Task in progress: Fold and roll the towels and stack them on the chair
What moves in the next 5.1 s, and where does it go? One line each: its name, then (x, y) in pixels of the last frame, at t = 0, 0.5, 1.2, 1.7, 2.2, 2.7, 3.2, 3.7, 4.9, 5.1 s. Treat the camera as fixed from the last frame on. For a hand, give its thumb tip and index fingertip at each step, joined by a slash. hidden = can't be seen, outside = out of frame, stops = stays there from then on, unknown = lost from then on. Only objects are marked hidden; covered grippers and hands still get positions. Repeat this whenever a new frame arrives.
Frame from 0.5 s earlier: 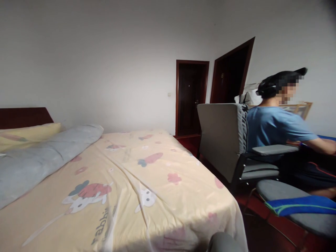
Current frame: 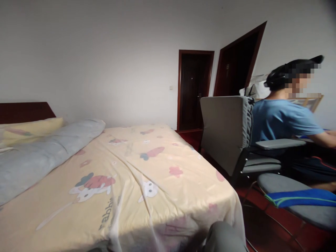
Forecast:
blue towel with white tag: hidden (159, 192) (155, 141) (158, 168) (161, 193) (158, 180) (157, 174) (157, 169) (160, 190) (160, 190)

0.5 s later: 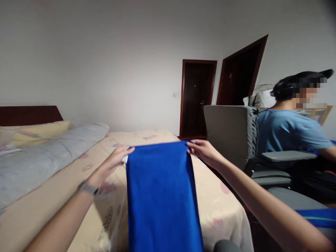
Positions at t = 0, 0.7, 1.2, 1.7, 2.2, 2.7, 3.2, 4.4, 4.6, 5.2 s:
blue towel with white tag: (162, 203) (159, 149) (161, 177) (164, 203) (160, 189) (159, 182) (160, 178) (162, 199) stops
right hand: (187, 142)/(193, 148) (188, 154)/(185, 152) unknown

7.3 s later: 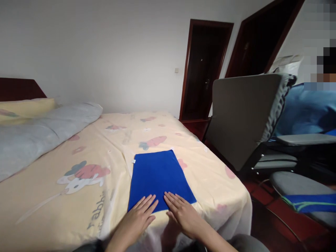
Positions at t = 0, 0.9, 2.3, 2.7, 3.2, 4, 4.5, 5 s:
left hand: (153, 216)/(160, 200) (136, 208)/(140, 207) (132, 189)/(132, 194) (134, 192)/(132, 190) (133, 191)/(134, 190) (138, 200)/(144, 196) (153, 197)/(158, 191) (139, 201)/(148, 194)
right hand: (168, 213)/(162, 197) (188, 199)/(182, 196) (185, 181)/(187, 188) (185, 181)/(186, 182) (185, 180)/(184, 177) (179, 191)/(173, 188) (165, 193)/(159, 187) (187, 193)/(178, 186)

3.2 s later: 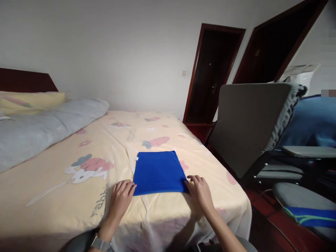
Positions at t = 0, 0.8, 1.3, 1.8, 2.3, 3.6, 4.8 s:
left hand: (135, 187)/(136, 186) (140, 196)/(145, 193) (154, 194)/(159, 189) (140, 197)/(149, 191) (137, 196)/(141, 194) unknown
right hand: (186, 181)/(185, 179) (180, 192)/(174, 188) (165, 192)/(160, 185) (187, 195)/(179, 187) (188, 192)/(178, 185) (184, 177)/(183, 169) (184, 176)/(184, 174)

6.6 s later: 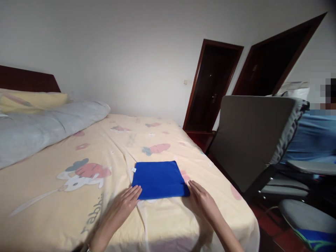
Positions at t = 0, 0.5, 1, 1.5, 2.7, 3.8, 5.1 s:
left hand: (135, 199)/(144, 190) (152, 199)/(159, 188) (133, 200)/(143, 192) (143, 199)/(147, 193) (147, 187)/(147, 176) (162, 199)/(167, 189) (137, 197)/(143, 189)
right hand: (193, 193)/(185, 183) (161, 198)/(156, 187) (185, 195)/(180, 185) (179, 199)/(169, 186) (176, 183)/(175, 176) (145, 176)/(140, 170) (178, 194)/(172, 184)

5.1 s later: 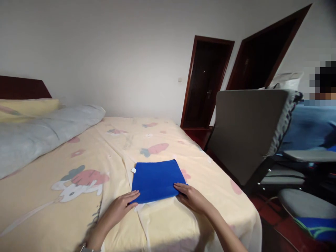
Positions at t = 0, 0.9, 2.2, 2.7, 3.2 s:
left hand: (137, 203)/(142, 194) (135, 195)/(138, 192) (136, 185)/(136, 184) (137, 191)/(140, 191) (152, 201)/(157, 188)
right hand: (179, 197)/(172, 187) (186, 195)/(178, 186) (186, 178)/(183, 178) (184, 188)/(181, 188) (172, 197)/(165, 187)

